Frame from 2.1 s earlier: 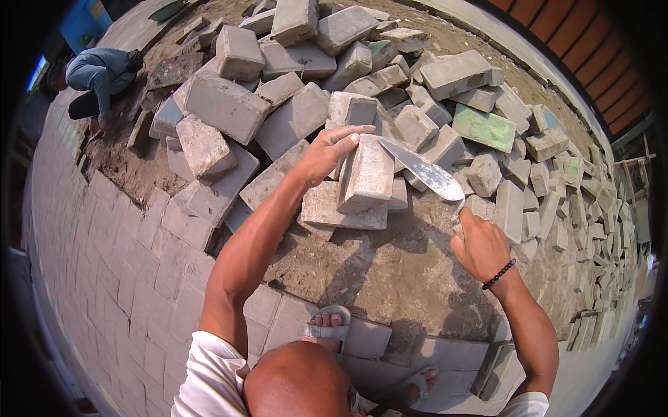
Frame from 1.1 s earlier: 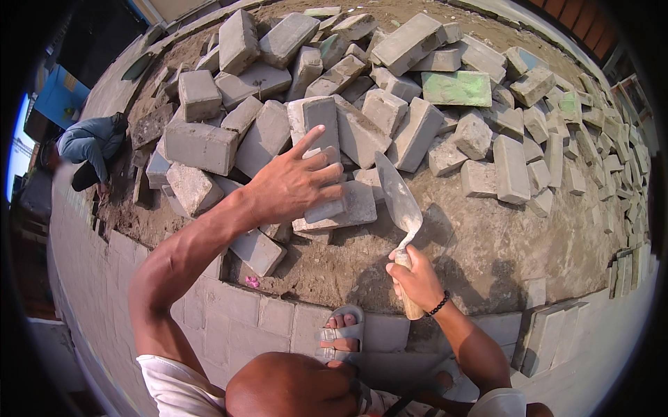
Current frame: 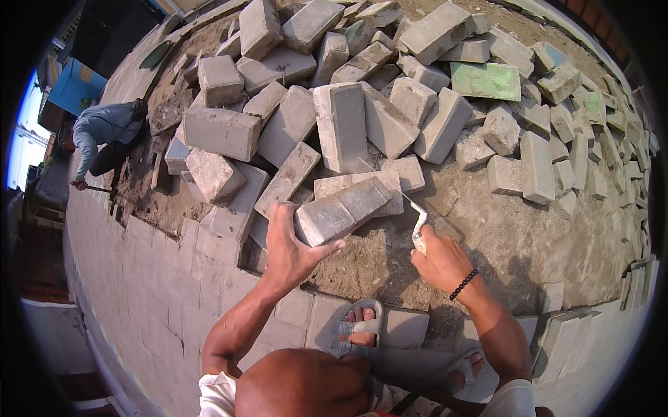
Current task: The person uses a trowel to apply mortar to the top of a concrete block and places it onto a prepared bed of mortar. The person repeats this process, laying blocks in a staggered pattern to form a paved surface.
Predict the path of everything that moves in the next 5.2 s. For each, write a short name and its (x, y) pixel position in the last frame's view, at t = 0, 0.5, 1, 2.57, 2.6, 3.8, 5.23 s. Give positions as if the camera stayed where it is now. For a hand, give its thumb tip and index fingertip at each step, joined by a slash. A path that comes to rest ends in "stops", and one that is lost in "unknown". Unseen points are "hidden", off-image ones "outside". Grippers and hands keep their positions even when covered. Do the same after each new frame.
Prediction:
steel trowel with wooden handle: (407, 199) (356, 231) (382, 204) (386, 209) (388, 205) (370, 205) (352, 220)
grey concrete paving block: (342, 211) (348, 207) (340, 204) (332, 185) (330, 186) (314, 190) (302, 238)
left hand: (342, 246)/(300, 213) (347, 249)/(305, 208) (334, 223)/(289, 183) (285, 157)/(300, 158) (283, 156)/(299, 158) (282, 181)/(271, 174) (280, 270)/(266, 236)
right hand: (413, 254)/(424, 242) (391, 291)/(401, 271) (403, 257)/(413, 244) (373, 259)/(382, 252) (375, 259)/(384, 251) (367, 250)/(373, 245) (364, 266)/(367, 261)

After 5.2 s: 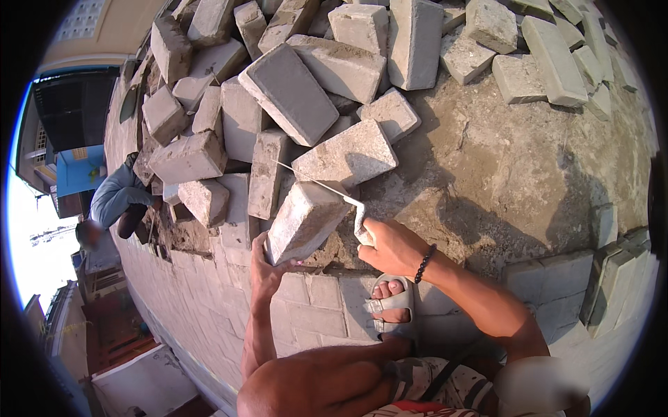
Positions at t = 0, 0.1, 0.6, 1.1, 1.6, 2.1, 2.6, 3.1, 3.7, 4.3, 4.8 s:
steel trowel with wooden handle: (338, 193) (344, 187) (339, 186) (335, 196) (347, 184) (330, 223) (371, 182) (364, 171) (323, 272) (326, 165) (335, 182)
grey concrete paving block: (306, 221) (307, 221) (307, 218) (305, 221) (307, 220) (295, 221) (304, 215) (296, 212) (291, 210) (287, 225) (290, 231)
left hand: (294, 261)/(269, 233) (296, 261)/(270, 232) (297, 257)/(271, 231) (296, 258)/(271, 230) (300, 259)/(274, 231) (264, 247)/(270, 234) (261, 247)/(284, 237) (265, 246)/(288, 239) (276, 254)/(297, 246) (280, 250)/(302, 245) (281, 243)/(303, 242)
right hand: (366, 241)/(371, 231) (365, 237)/(371, 228) (359, 240)/(365, 232) (360, 252)/(365, 240) (376, 234)/(383, 224) (364, 271)/(369, 255) (384, 250)/(391, 233) (387, 225)/(393, 214) (357, 289)/(358, 277) (352, 221)/(362, 214) (362, 227)/(373, 225)

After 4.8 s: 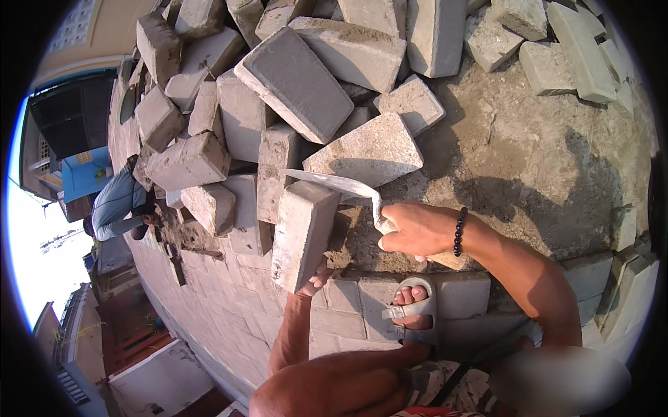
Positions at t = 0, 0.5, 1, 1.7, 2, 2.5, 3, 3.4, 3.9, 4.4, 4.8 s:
steel trowel with wooden handle: (355, 189) (376, 197) (458, 175) (457, 163) (416, 177) (407, 172) (408, 168) (526, 210) (614, 354) (572, 370) (574, 349)
grey concrete paving block: (304, 235) (304, 236) (327, 269) (344, 205) (332, 199) (333, 192) (340, 198) (385, 230) (618, 331) (603, 327) (593, 307)
left hand: (295, 248)/(318, 246) (285, 252)/(307, 245) (294, 264)/(282, 228) (314, 258)/(324, 235) (306, 238)/(304, 230) (319, 231)/(298, 218) (299, 215)/(308, 201) (339, 250)/(308, 195) (577, 311)/(609, 254) (602, 302)/(601, 274) (587, 274)/(585, 238)
right hand: (387, 240)/(398, 236) (391, 252)/(401, 250) (455, 242)/(459, 233) (454, 235)/(460, 223) (422, 245)/(429, 241) (399, 236)/(408, 234) (398, 230)/(407, 230) (532, 268)/(541, 252) (587, 363)/(588, 359) (556, 365)/(553, 362) (556, 345)/(555, 339)

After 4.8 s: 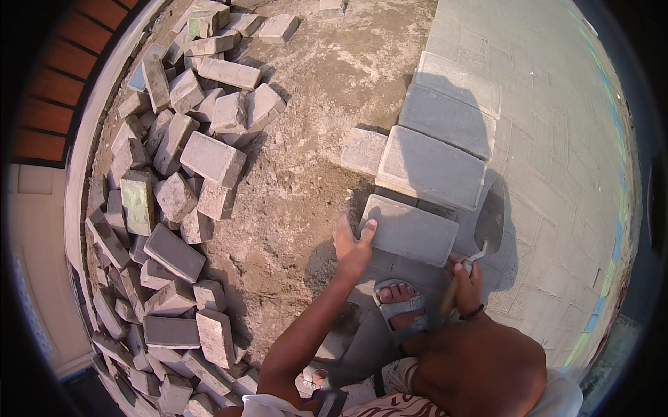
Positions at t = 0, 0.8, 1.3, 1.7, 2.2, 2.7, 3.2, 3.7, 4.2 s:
steel trowel with wooden handle: (487, 234) (504, 177) (405, 200) (380, 214) (238, 299) (242, 337) (218, 331) (214, 337) (222, 375)
grey concrete paving block: (409, 229) (385, 230) stops
grey concrete paving block with pale speckles: (215, 338) (215, 338) (223, 333) (203, 358) (219, 366) (221, 369) (218, 374) (223, 371) (226, 374)
left hand: (378, 225)/(353, 211) (235, 347)/(217, 320) (239, 317)/(210, 297) (201, 363)/(174, 358) (234, 376)/(204, 380) (221, 389)/(219, 389) (231, 387)/(211, 389) (241, 387)/(221, 392) (244, 389)/(223, 393)
right hand: (457, 265)/(457, 260) (467, 222)/(469, 199) (400, 258)/(400, 241) (383, 272)/(386, 253) (278, 327)/(276, 304) (270, 353)/(268, 341) (243, 351)/(244, 337) (237, 345)/(237, 335) (245, 378)/(244, 367)

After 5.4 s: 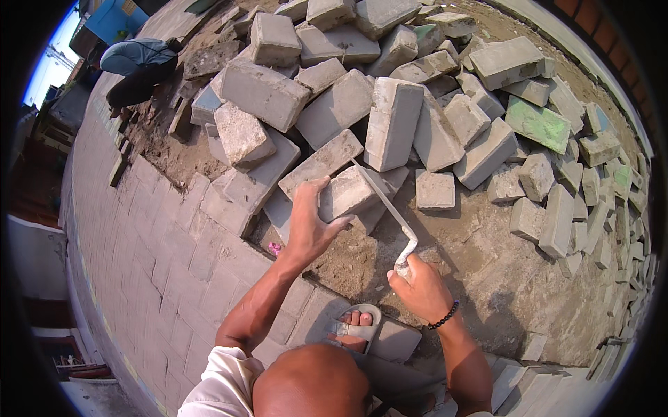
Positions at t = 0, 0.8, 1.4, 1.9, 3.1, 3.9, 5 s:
steel trowel with wooden handle: (399, 219) (386, 233) (429, 199) (440, 218) (467, 227) (430, 232) (417, 222)
grey concrete paving block with pale speckles: (350, 195) (384, 187) (354, 205) (384, 203) (366, 197) (361, 205) (372, 212)
left hand: (347, 219)/(325, 176) (373, 215)/(356, 181) (355, 213)/(331, 186) (393, 223)/(372, 190) (381, 206)/(362, 174) (329, 243)/(305, 206) (354, 245)/(334, 215)
right hand: (393, 273)/(403, 266) (410, 267)/(420, 254) (435, 255)/(447, 245) (446, 263)/(452, 244) (464, 269)/(474, 258) (416, 279)/(426, 263) (418, 271)/(430, 261)

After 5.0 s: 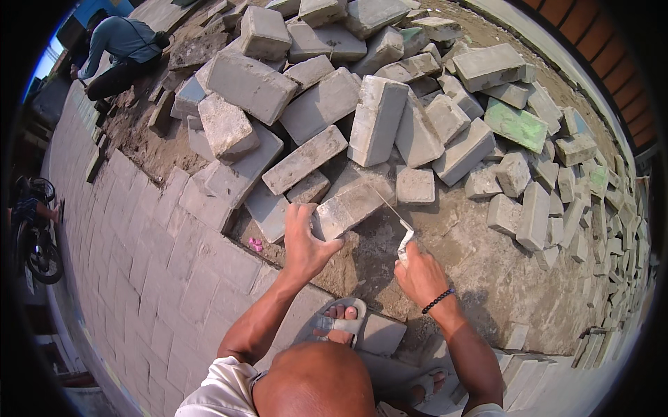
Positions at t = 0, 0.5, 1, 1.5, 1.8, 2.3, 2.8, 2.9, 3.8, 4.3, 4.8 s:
steel trowel with wooden handle: (398, 216) (407, 198) (405, 204) (386, 221) (408, 206) (358, 218) (378, 214) (382, 218) (402, 211) (396, 230) (407, 221)
grey concrete paving block with pale speckles: (354, 205) (347, 209) (346, 207) (349, 205) (343, 206) (318, 213) (306, 215) (314, 211) (364, 190) (365, 195) (359, 196)
left hand: (337, 238)/(316, 209) (336, 235)/(309, 207) (336, 235)/(310, 205) (341, 235)/(312, 204) (331, 236)/(303, 203) (296, 235)/(271, 208) (286, 240)/(274, 220) (295, 237)/(285, 218) (375, 210)/(362, 180) (370, 202)/(362, 175) (339, 188)/(333, 181)
right hand: (400, 263)/(411, 253) (412, 244)/(423, 236) (401, 261)/(412, 249) (388, 277)/(401, 264) (410, 247)/(420, 238) (372, 270)/(382, 260) (382, 261)/(390, 251) (384, 263)/(390, 253) (393, 265)/(397, 260) (387, 268)/(390, 268) (391, 274)/(395, 266)

